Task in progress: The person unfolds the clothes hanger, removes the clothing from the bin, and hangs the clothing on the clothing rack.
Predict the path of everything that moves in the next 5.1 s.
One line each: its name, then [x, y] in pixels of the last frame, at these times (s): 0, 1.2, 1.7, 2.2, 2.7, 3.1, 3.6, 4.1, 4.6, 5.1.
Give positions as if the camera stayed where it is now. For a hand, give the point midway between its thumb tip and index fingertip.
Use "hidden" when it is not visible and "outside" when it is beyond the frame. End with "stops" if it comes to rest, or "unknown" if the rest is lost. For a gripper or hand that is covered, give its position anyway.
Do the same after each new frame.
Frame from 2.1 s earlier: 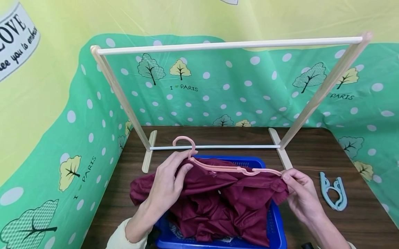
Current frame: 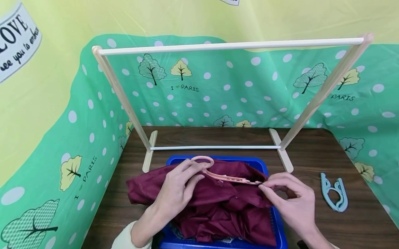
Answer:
pink clothes hanger: [204, 172] [201, 169] [208, 174] [209, 176] [209, 177] [213, 173] [220, 168] [221, 168] [221, 167] [217, 162]
left hand: [213, 170] [209, 171] [216, 176] [217, 177] [219, 178] [213, 174] [203, 174] [204, 175] [202, 172] [199, 173]
right hand: [269, 188] [259, 195] [256, 180] [249, 181] [240, 185] [246, 184] [253, 182] stops

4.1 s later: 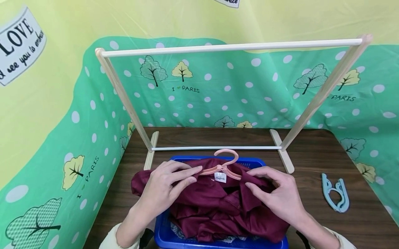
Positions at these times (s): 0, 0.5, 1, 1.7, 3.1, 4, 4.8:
maroon collared shirt: [217, 205] [217, 205] [217, 204] [218, 201] [217, 197] [224, 188] [227, 169]
pink clothes hanger: [221, 168] [221, 167] [218, 162] [226, 161] [212, 148] [219, 134] [229, 95]
left hand: [204, 175] [202, 172] [200, 173] [196, 168] [184, 163] [167, 157] [168, 195]
right hand: [253, 182] [254, 181] [253, 184] [261, 183] [268, 176] [276, 165] [288, 137]

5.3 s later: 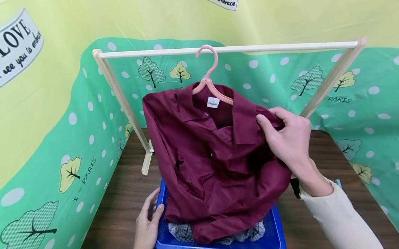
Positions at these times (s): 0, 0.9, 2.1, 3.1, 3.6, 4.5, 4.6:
maroon collared shirt: [215, 159] [197, 152] stops
pink clothes hanger: [206, 82] [171, 73] [163, 78] stops
left hand: [166, 197] [166, 197] [167, 197] [166, 198] [166, 197] [192, 202] [196, 204]
right hand: [268, 115] [229, 96] [225, 104] [276, 163] [292, 197] [256, 218] [253, 218]

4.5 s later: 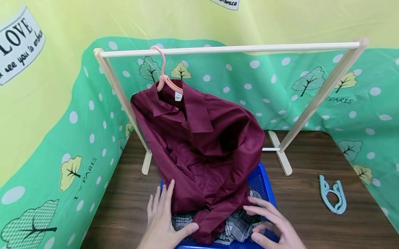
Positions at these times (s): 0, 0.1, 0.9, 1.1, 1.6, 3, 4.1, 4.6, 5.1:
maroon collared shirt: [197, 154] [197, 154] [197, 152] [198, 152] [198, 150] [180, 130] stops
left hand: [192, 201] [196, 204] [199, 195] [198, 191] [191, 191] [157, 139] [172, 162] [180, 169] [177, 158]
right hand: [257, 218] [253, 218] [241, 215] [250, 210] [277, 203] stops

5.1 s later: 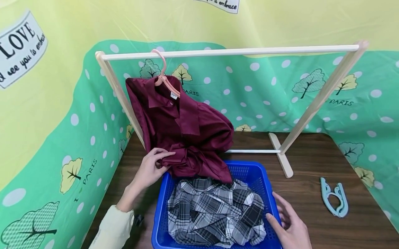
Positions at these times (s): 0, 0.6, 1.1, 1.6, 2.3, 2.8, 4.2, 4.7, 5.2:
left hand: [177, 160] [169, 154] [169, 154] [209, 181] [216, 182] [206, 169] [178, 151] [172, 156] [173, 157]

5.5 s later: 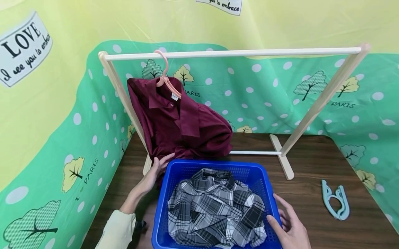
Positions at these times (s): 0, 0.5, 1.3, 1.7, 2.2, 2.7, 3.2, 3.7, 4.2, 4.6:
left hand: [172, 156] [170, 154] [173, 152] [172, 159] [172, 184] [168, 195] [169, 198] stops
right hand: [278, 206] [277, 206] [277, 206] [278, 206] [277, 206] [278, 206] [277, 206] [277, 205] [295, 199] [320, 191]

